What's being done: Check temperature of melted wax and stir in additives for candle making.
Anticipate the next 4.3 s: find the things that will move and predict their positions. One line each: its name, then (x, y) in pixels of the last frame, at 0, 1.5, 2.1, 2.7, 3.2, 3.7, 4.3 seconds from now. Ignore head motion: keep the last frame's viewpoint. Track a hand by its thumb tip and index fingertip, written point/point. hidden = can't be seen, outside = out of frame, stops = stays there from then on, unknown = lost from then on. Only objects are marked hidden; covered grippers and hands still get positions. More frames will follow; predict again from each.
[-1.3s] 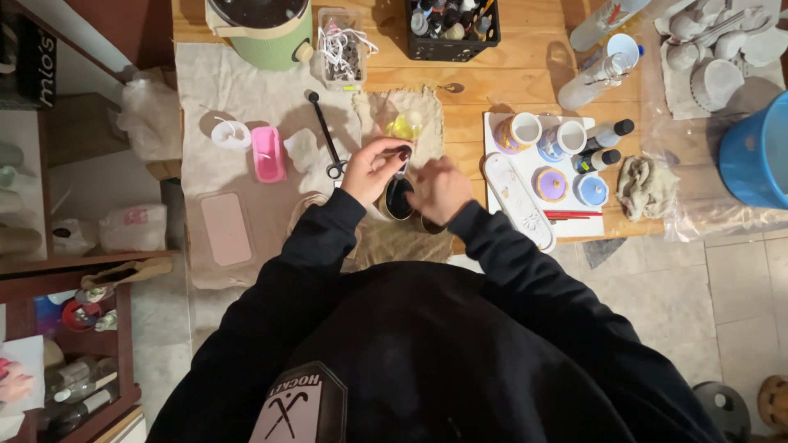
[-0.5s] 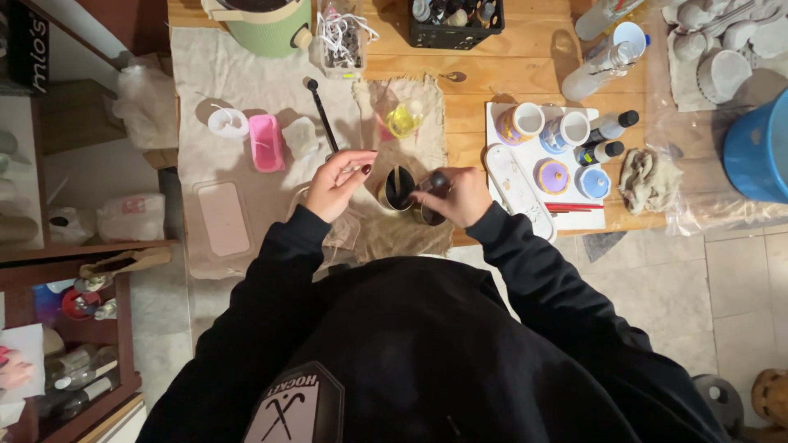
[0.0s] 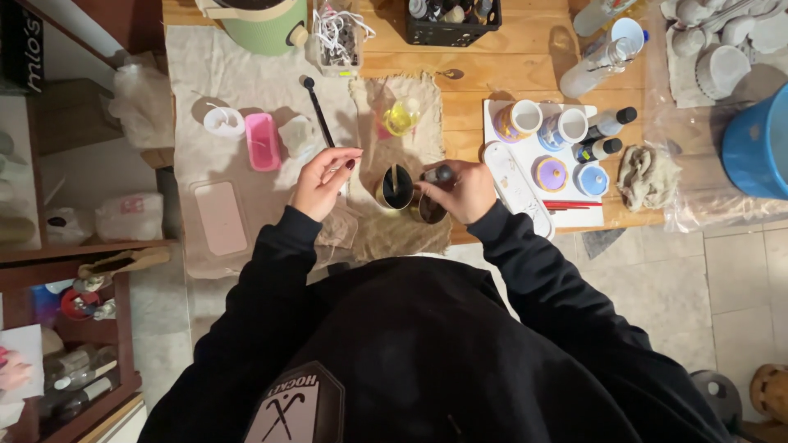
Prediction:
small dark dropper bottle: (440, 176) (444, 192) (438, 183) stops
gold tin can of dark wax: (395, 188) (395, 188) (384, 188) (383, 181) (374, 188) (372, 201) (377, 183)
wooden stir stick: (394, 180) (394, 180) (383, 178) (382, 173) (366, 178) (365, 188) (369, 165)
small beige rag: (336, 226) (336, 226) (336, 226) (320, 219) (297, 205) (324, 226) (339, 162)
left hand: (351, 167)/(356, 156) (363, 228)/(356, 197) (393, 220)/(382, 177) (292, 208)/(283, 201) (282, 204)/(280, 207) (321, 254)/(297, 230) (371, 222)/(348, 197)
right hand: (418, 191)/(429, 180) (440, 201)/(448, 187) (444, 182)/(444, 170) (379, 208)/(397, 167) (378, 229)/(385, 173) (377, 243)/(384, 182) (378, 218)/(388, 154)

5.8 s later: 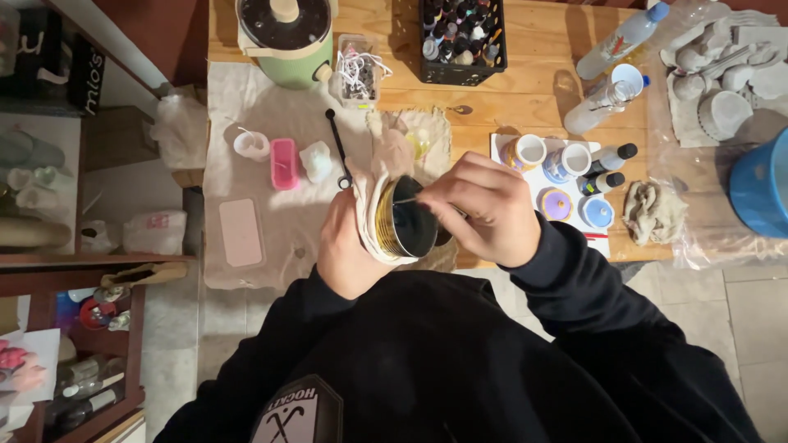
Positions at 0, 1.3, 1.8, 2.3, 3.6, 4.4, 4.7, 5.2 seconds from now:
wooden stir stick: (406, 202) (448, 207) (442, 212) (387, 233) (399, 209) (414, 239) (411, 249) (414, 259)
small beige rag: (379, 185) (371, 200) (374, 199) (398, 170) (402, 175) stops
left hand: (418, 234)/(376, 175) (407, 248)/(373, 186) (412, 246)/(372, 180) (431, 236)/(402, 190) (418, 217)/(404, 169) (432, 234)/(415, 201) (436, 225)/(398, 172) (438, 229)/(415, 176)
right hand: (430, 199)/(429, 194) (487, 199)/(478, 196) (485, 208)/(477, 203) (404, 230)/(407, 225) (415, 213)/(412, 204) (432, 254)/(425, 246) (431, 261)/(423, 256) (432, 267)/(427, 262)

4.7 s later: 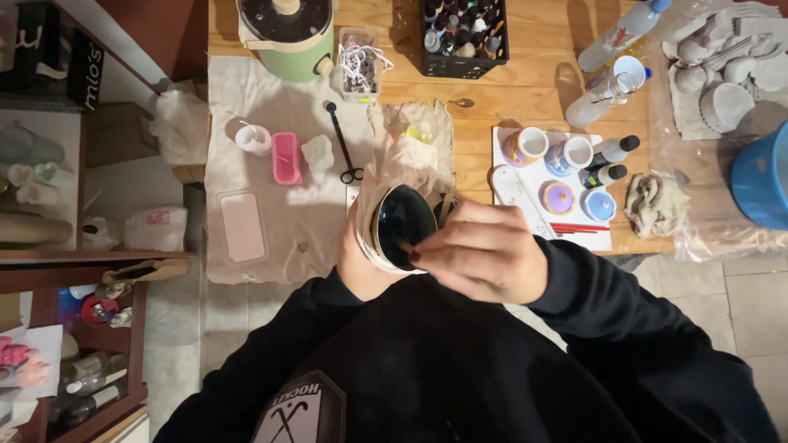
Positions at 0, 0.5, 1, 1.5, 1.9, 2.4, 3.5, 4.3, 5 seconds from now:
gold tin can of dark wax: (404, 228) (404, 229) (403, 230) (403, 229) (404, 230) (403, 230) (398, 227) (311, 251) (286, 254)
wooden stir stick: (408, 249) (410, 258) (412, 259) (411, 244) (413, 260) (410, 247) (405, 202) (286, 274) hidden
small beige rag: (401, 170) (402, 171) (403, 172) (403, 171) (402, 172) (402, 172) (396, 168) (325, 196) (307, 199)
left hand: (433, 224)/(393, 171) (435, 227)/(411, 175) (435, 229)/(411, 172) (440, 236)/(416, 176) (434, 230)/(411, 182) (440, 232)/(396, 164) (431, 249)/(399, 193) (359, 269)/(331, 223) (322, 304)/(294, 220)
right hand: (428, 261)/(420, 255) (429, 266)/(424, 261) (428, 263)/(422, 260) (428, 255)/(426, 250) (429, 267)/(423, 262) (427, 261)/(420, 255) (419, 221)/(414, 211) (303, 277)/(295, 271) (253, 274)/(246, 270)

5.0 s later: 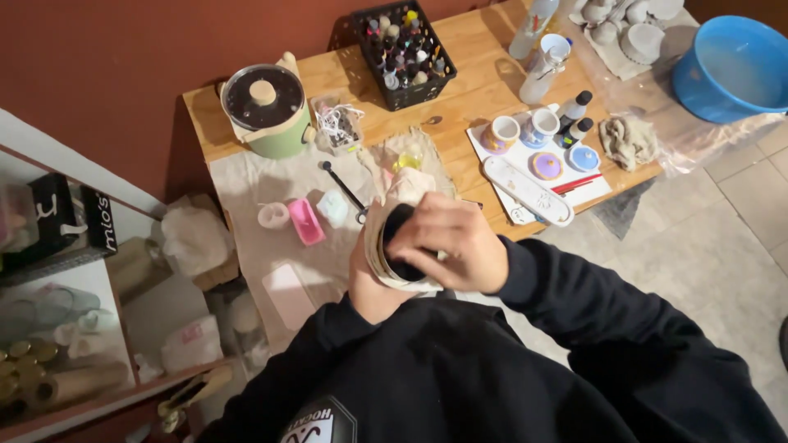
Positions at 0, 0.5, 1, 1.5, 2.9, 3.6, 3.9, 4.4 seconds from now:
left hand: (442, 273)/(400, 212) (440, 266)/(411, 216) (435, 260)/(407, 218) (436, 258)/(409, 220) (444, 262)/(416, 214) (441, 263)/(408, 217) (444, 261)/(415, 223) (440, 259)/(411, 215)
right hand: (399, 249)/(396, 245) (400, 257)/(400, 254) (412, 251)/(411, 247) (411, 241)/(411, 237) (404, 226)/(402, 221) (413, 231)/(410, 228) (417, 234)/(412, 231) (419, 241)/(416, 237)

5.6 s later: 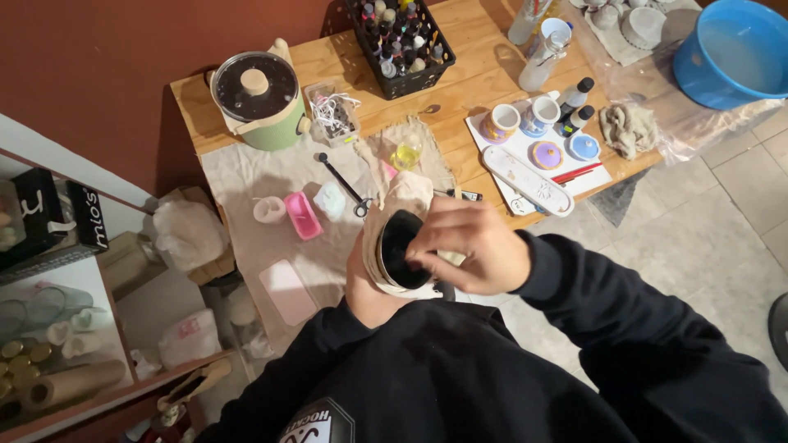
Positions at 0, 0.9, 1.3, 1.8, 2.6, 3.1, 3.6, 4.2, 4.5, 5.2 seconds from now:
wooden stir stick: (410, 263) (404, 240) (398, 251) (402, 259) (405, 232) (404, 248) (402, 264) (407, 255) (404, 249) (410, 268)
right hand: (417, 262)/(409, 260) (416, 236)/(412, 234) (413, 238)/(407, 236) (411, 250)/(406, 246) (417, 232)/(410, 230) (406, 237)/(401, 233) (409, 258)/(404, 256) (413, 257)/(409, 252) (416, 248)/(412, 244) (415, 267)/(411, 263)

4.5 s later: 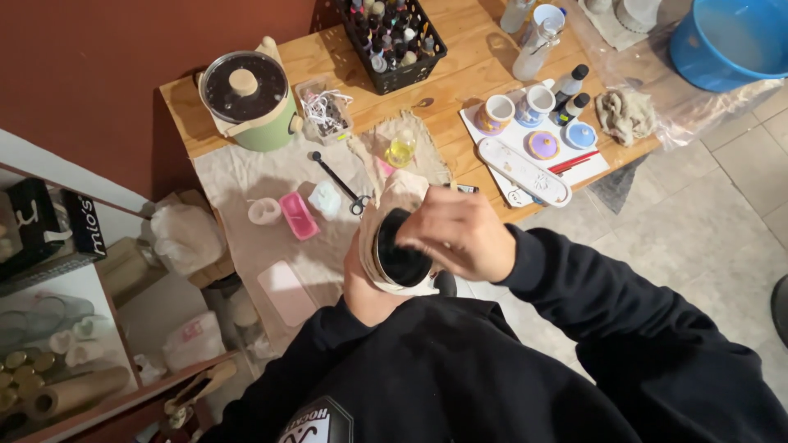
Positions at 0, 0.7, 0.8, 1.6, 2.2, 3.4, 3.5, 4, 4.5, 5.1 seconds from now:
wooden stir stick: (398, 245) (405, 264) (410, 242) (407, 240) (398, 232) (401, 229) (398, 245) (402, 259) (408, 265) (410, 248)
left hand: (436, 263)/(404, 223) (435, 263)/(404, 221) (430, 261)/(410, 228) (433, 266)/(396, 214) (437, 264)/(405, 214) (430, 262)/(397, 216) (421, 254)/(399, 215) (434, 264)/(405, 222) stops
right hand: (410, 243)/(406, 240) (409, 263)/(405, 258) (415, 243)/(412, 240) (416, 241)/(409, 235) (411, 229)/(405, 219) (413, 228)/(405, 223) (410, 240)/(404, 236) (414, 254)/(406, 252) (414, 259)/(410, 257) (418, 255)/(411, 249)

